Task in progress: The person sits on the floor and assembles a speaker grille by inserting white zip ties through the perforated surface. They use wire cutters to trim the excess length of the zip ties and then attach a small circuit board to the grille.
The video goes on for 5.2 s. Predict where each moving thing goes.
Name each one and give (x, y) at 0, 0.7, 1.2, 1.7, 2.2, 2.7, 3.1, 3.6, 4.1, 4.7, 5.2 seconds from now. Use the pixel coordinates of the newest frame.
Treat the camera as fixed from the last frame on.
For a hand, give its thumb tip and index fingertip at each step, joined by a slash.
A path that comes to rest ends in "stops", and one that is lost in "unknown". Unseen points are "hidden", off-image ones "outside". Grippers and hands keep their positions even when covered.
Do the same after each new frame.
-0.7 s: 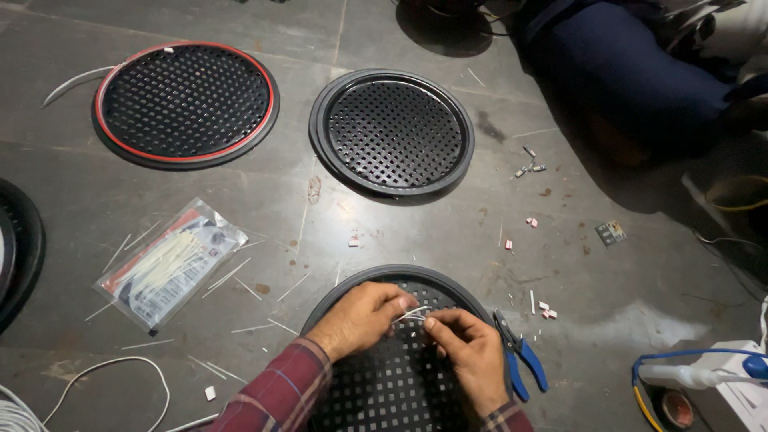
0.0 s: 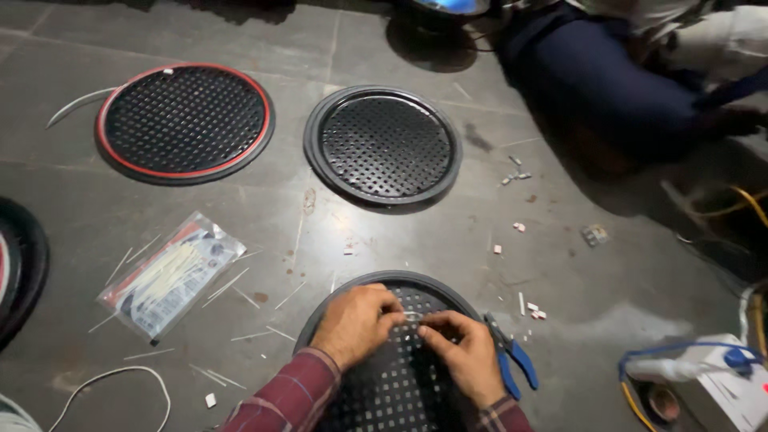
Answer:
small circuit board: (594, 235) (594, 235) (594, 235) (595, 236) (485, 264) (399, 344) (397, 348) stops
thin white wire leads: (409, 317) (346, 323) (325, 352) (346, 354) (359, 326) (375, 324) (381, 331) (382, 334) (384, 333) stops
left hand: (402, 317)/(397, 313) (362, 318)/(353, 309) (347, 356)/(336, 343) (349, 360)/(343, 355) (361, 330)/(351, 336) (381, 326)/(365, 324) (383, 338)/(358, 320) (382, 342)/(354, 318) (385, 342)/(357, 321) (385, 343)/(361, 325) (390, 337)/(360, 320)
right hand: (426, 330)/(426, 325) (454, 359)/(482, 342) (534, 244)/(542, 238) (585, 237)/(603, 238) (492, 290)/(490, 283) (411, 372)/(410, 363) (409, 376)/(409, 366) (409, 378)/(407, 369) (406, 378)/(406, 369) stops

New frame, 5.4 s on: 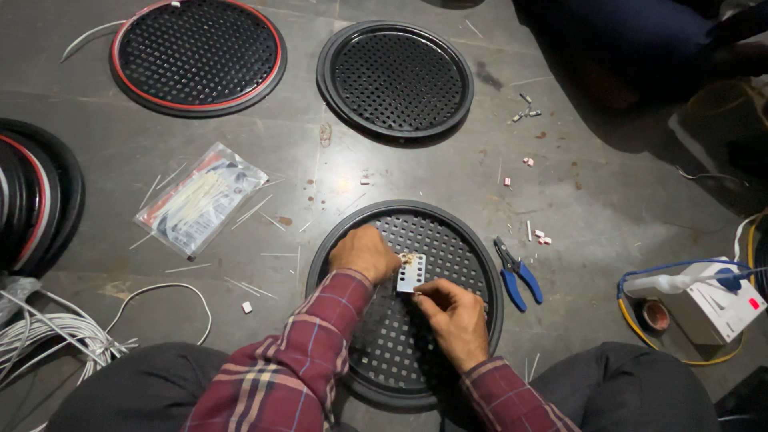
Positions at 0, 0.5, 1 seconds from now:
left hand: (401, 260)/(377, 250) (395, 270)/(388, 261) (400, 266)/(380, 256)

